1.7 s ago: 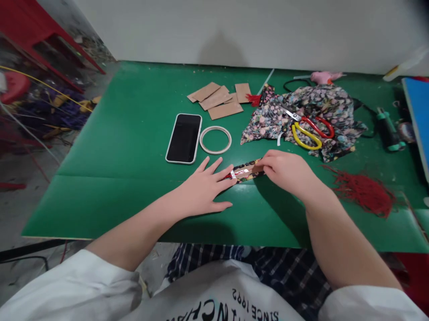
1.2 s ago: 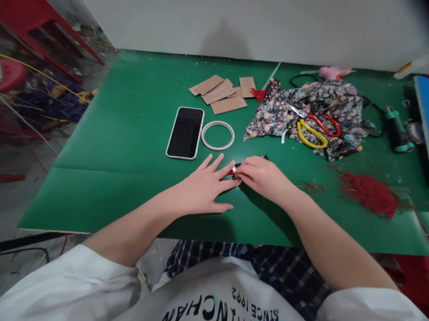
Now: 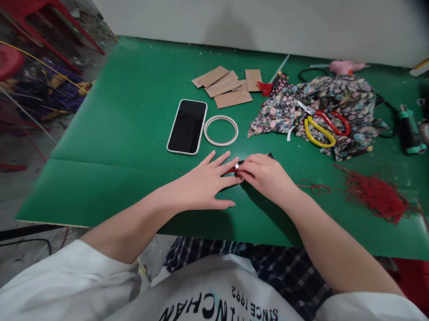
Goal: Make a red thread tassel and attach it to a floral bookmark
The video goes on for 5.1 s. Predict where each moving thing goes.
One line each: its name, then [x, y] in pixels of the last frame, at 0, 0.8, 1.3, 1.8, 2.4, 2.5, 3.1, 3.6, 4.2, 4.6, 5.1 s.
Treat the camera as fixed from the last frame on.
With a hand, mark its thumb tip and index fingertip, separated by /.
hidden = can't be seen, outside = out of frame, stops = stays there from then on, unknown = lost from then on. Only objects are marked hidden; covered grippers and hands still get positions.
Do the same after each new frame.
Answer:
right hand: [240, 171]/[239, 174] [239, 172]/[238, 173] [241, 170]/[239, 173] [241, 173]/[239, 174] [241, 172]/[241, 174] [240, 171]/[243, 174] [243, 172]/[242, 173] [243, 172]/[243, 174] [245, 164]/[244, 168] [241, 172]/[240, 171] [245, 164]/[245, 167]

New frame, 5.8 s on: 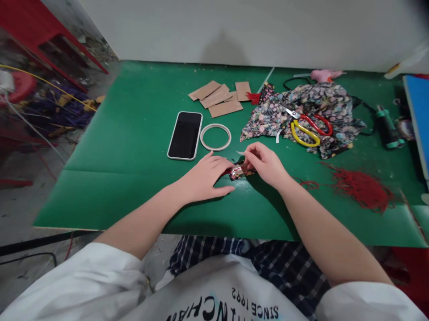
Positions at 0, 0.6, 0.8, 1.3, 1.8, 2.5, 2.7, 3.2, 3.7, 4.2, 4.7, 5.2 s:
floral bookmark with red tassel: [242, 170] [249, 169] [249, 169] [247, 172] [255, 172] [377, 100] hidden hidden [332, 122] [295, 130] [286, 137] [286, 137]
small white tape backing strip: [241, 153] [277, 147] [275, 153] stops
left hand: [234, 189]/[236, 167] [218, 179]/[216, 176] [218, 180]/[215, 178] [221, 174]/[219, 172] [241, 190]/[240, 160] [282, 212]/[278, 200] [270, 196]/[266, 174] [281, 188]/[276, 179] [265, 167]/[258, 139] [278, 170]/[271, 165] [276, 174]/[267, 168] [266, 172]/[260, 168]
right hand: [244, 153]/[247, 157] [285, 148]/[278, 146] [276, 157]/[272, 149] [257, 178]/[251, 161] [275, 169]/[265, 169] unknown

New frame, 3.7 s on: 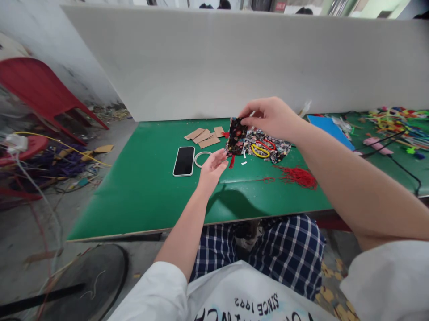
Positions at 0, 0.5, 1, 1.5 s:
floral bookmark with red tassel: [236, 137] [233, 143] [232, 146] [233, 147]
left hand: [229, 162]/[225, 151] [234, 161]/[233, 162] [234, 163]/[233, 165] [230, 165]/[230, 166]
right hand: [240, 122]/[239, 121] [239, 127]/[236, 127] [238, 130]/[234, 130] [242, 134]/[240, 134]

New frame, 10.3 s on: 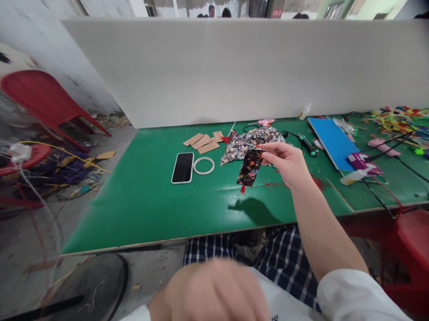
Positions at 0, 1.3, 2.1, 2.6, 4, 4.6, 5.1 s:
floral bookmark with red tassel: [250, 168] [229, 184] [229, 184] [233, 183] [237, 182] [219, 181] [242, 183]
thin red thread strand: hidden hidden hidden [266, 186] [262, 184] [258, 164] [247, 173]
right hand: [261, 154]/[260, 146] [245, 178]/[238, 178] [247, 176]/[241, 177] [270, 171]/[266, 170] [266, 183]/[265, 186] [264, 161]/[264, 163] [250, 171]/[250, 170]

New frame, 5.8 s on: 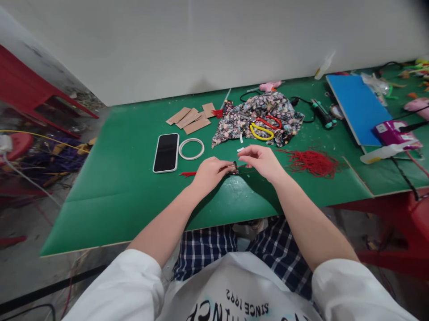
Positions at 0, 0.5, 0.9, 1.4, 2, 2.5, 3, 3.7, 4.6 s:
floral bookmark with red tassel: [232, 169] [232, 171] [231, 169] [233, 170] [233, 169] [234, 170] [236, 169] [232, 166] [249, 167]
thin red thread strand: [238, 161] [235, 164] [234, 164] [234, 164] [234, 165] hidden hidden hidden [252, 136]
left hand: [233, 168]/[235, 166] [234, 167]/[235, 167] [231, 165]/[230, 166] [232, 166]/[230, 167] [232, 168]/[231, 166] [233, 174]/[234, 168] [236, 172]/[233, 169] [230, 169]/[234, 166] [258, 154]/[253, 152]
right hand: [240, 158]/[239, 156] [236, 165]/[235, 165] [238, 164]/[236, 166] [240, 164]/[236, 166] [241, 165]/[235, 168] [245, 163]/[237, 162] [245, 162]/[241, 161] [236, 165]/[236, 168] [262, 122]/[256, 123]

